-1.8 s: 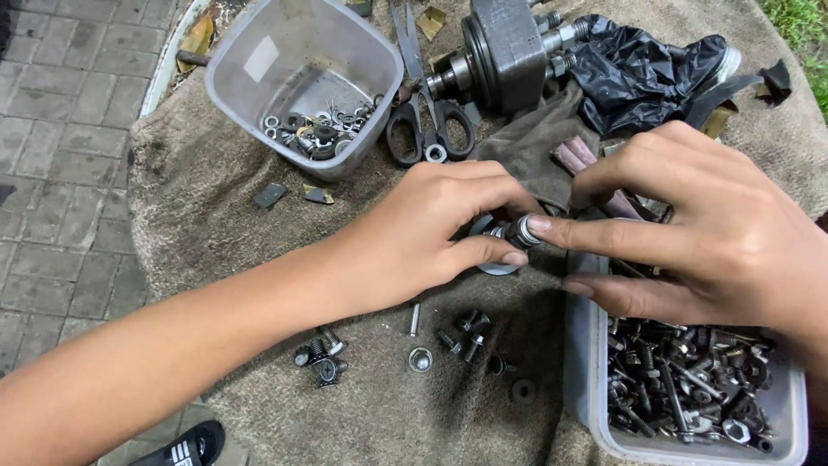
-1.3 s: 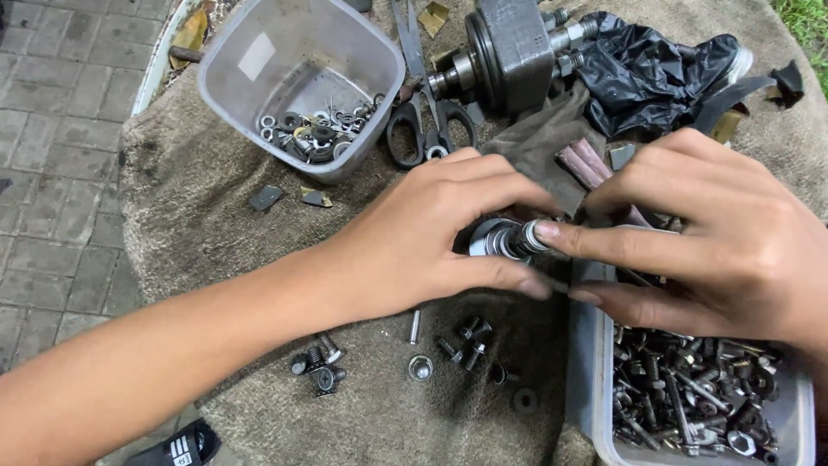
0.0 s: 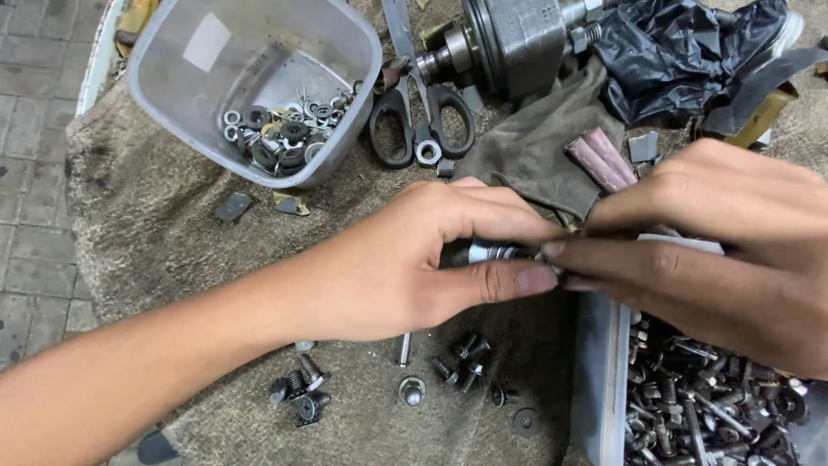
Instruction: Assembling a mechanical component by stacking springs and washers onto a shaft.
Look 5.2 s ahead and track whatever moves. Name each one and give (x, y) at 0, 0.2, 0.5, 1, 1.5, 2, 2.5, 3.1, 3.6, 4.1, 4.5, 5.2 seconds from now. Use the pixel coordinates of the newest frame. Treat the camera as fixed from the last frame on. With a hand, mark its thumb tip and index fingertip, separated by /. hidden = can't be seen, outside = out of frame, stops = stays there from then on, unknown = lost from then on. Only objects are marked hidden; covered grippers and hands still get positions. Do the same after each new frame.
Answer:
metal shaft stacked with washers and springs: (502, 254) (505, 249) (500, 246) (515, 242) (512, 243) (517, 254) (513, 260) (494, 245) (493, 247) (492, 251) (504, 243) (518, 249)
left hand: (552, 288)/(590, 263) (549, 274)/(581, 255) (543, 265)/(581, 255) (546, 251)/(587, 243) (546, 253)/(580, 258) (558, 309)/(568, 216) (524, 305)/(536, 169) (483, 294)/(492, 90) (485, 320)/(508, 117) (508, 327)/(511, 116) (508, 325)/(518, 127) (518, 322)/(525, 189)
right hand: (594, 286)/(544, 245) (577, 288)/(540, 232) (575, 284)/(547, 237) (570, 283)/(573, 251) (560, 283)/(556, 251) (573, 277)/(554, 236) (528, 303)/(515, 227) (488, 291)/(528, 250) (493, 295)/(519, 263) (488, 283)/(539, 266) (491, 267)/(560, 259) (509, 268)/(620, 255)

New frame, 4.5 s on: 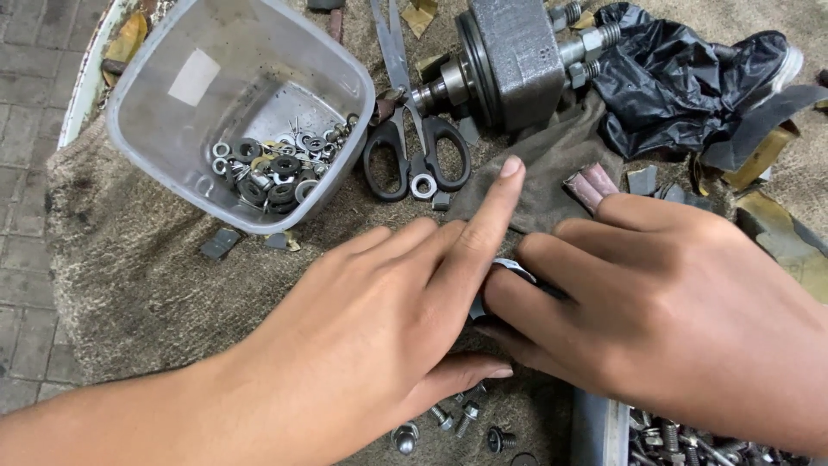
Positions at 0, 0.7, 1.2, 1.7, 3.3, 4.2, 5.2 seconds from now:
metal shaft stacked with washers and springs: (498, 287) (512, 293) (512, 296) (499, 296) (514, 294) (525, 278) (515, 295)
left hand: (502, 371)/(513, 173) (512, 371)/(520, 231) (522, 327)/(532, 269) (518, 323)/(523, 278) (424, 315)/(435, 253) (320, 392)/(323, 371) (459, 439)/(457, 421)
right hand: (484, 311)/(556, 304) (503, 312)/(617, 302) (509, 300)/(599, 295) (514, 280)/(605, 307) (528, 323)/(544, 264) (547, 296)/(544, 245) (688, 401)/(675, 326)

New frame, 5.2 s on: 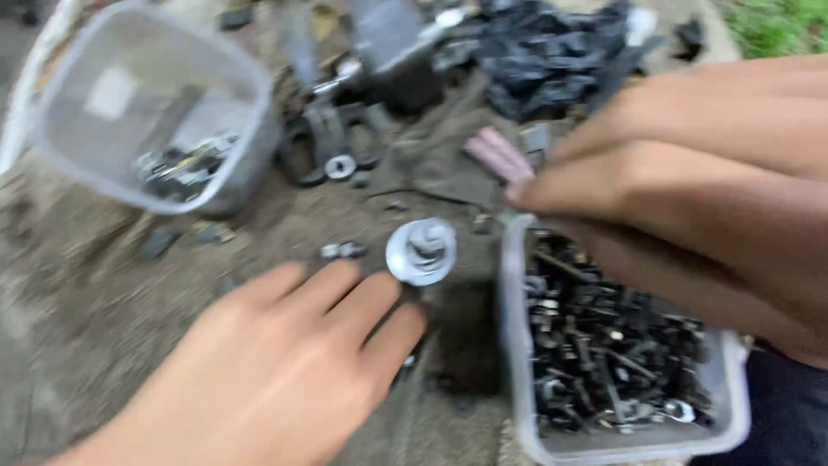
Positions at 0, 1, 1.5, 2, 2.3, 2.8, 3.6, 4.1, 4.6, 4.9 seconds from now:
left hand: (383, 362)/(380, 348) (572, 356)/(593, 370) (611, 281)/(603, 303) (635, 311)/(648, 310) (580, 326)/(589, 325) (538, 347)/(538, 345) (527, 386)/(519, 387) (569, 383)/(550, 400) (590, 362)/(593, 347) (605, 383)/(586, 385)
right hand: (544, 278)/(532, 223) (811, 400)/(754, 344) (715, 366)/(686, 316) (717, 341)/(692, 304) (628, 343)/(593, 293) (677, 328)/(623, 294) (627, 406)/(629, 393) (716, 399)/(613, 298) (663, 396)/(611, 265) (621, 300)/(594, 219)

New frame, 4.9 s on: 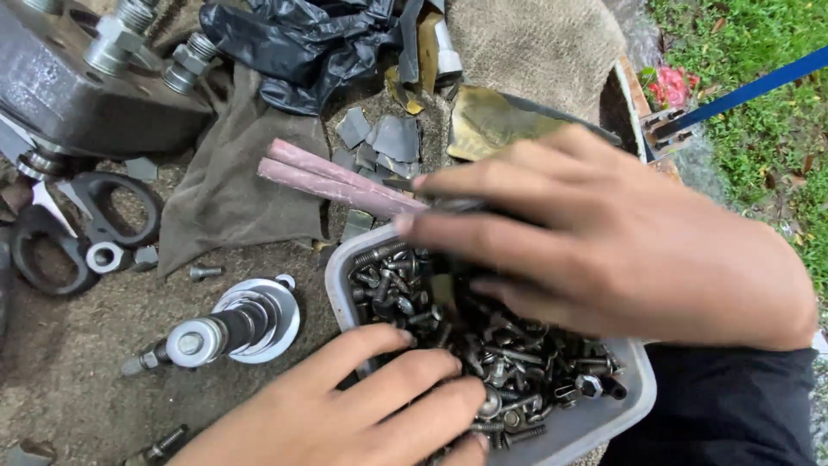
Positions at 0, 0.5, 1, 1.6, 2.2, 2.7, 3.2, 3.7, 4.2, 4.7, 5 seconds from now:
metal shaft stacked with washers and springs: (235, 329) (235, 329) (210, 313) (190, 250) (142, 273) (193, 274) (201, 269) (204, 276) (221, 249) (181, 207) (140, 123)
left hand: (469, 428)/(461, 425) (426, 395)/(436, 362) (422, 403)/(412, 396) (432, 419)/(466, 372) (491, 435)/(500, 398) outside/(418, 438) outside/(419, 443) outside/(440, 458) outside/(415, 449) outside outside
right hand: (476, 307)/(412, 227) (490, 448)/(406, 263) (505, 344)/(423, 247) (489, 376)/(408, 254) (418, 429)/(286, 260) (222, 326)/(111, 203) (239, 321)/(184, 222) (244, 315)/(175, 223) (247, 295)/(223, 230) (155, 203)/(224, 202) (30, 44)/(129, 150)

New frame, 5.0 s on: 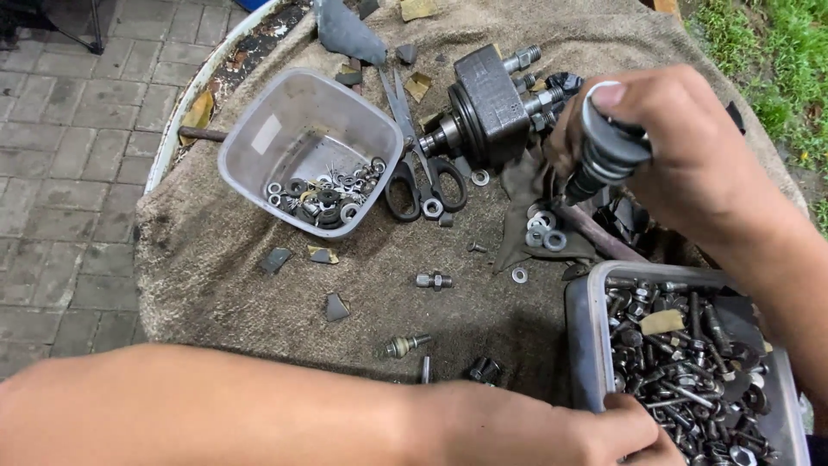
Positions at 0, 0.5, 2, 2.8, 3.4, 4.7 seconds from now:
metal shaft stacked with washers and springs: (604, 149) (591, 144) (571, 240) (502, 345) (498, 318) (492, 324)
small bunch of metal washers: (543, 232) (543, 232) hidden (537, 226) (538, 218) (509, 255)
left hand: (619, 454)/(607, 427) (533, 258)/(502, 233) (519, 247)/(518, 240) (515, 332)/(492, 329) (536, 345)/(528, 318) (526, 368)/(475, 273)
right hand: (596, 103)/(559, 157) (586, 89)/(559, 147) (543, 165)/(519, 181) (543, 210)/(516, 201) (529, 240)/(542, 200) (516, 275)/(510, 238)

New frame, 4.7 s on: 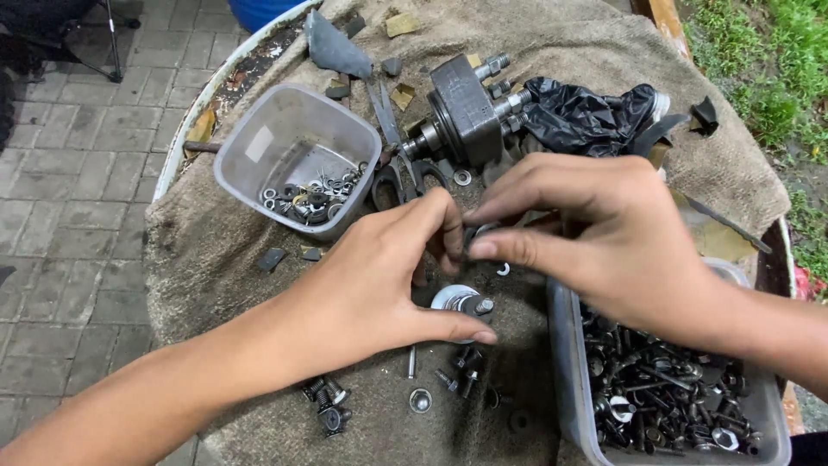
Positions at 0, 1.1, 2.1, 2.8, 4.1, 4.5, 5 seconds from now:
metal shaft stacked with washers and springs: (462, 304) (445, 310) (457, 308) stops
small bunch of metal washers: (476, 241) (499, 300) (487, 282) (479, 280) (501, 265) (503, 263) (507, 259)
small shiny washer: hidden hidden hidden hidden (472, 291) (454, 275) (489, 259)
left hand: (493, 343)/(446, 258) (472, 333)/(500, 285) (476, 332)/(474, 297) (491, 320)/(493, 253) (495, 309)/(488, 300) (487, 289)/(479, 277) (491, 299)/(488, 279)
right hand: (476, 255)/(471, 223) (517, 331)/(524, 306) (488, 290)/(500, 270) (482, 296)/(497, 277) (507, 277)/(520, 263) (506, 272)/(513, 258) (517, 262)/(526, 248)

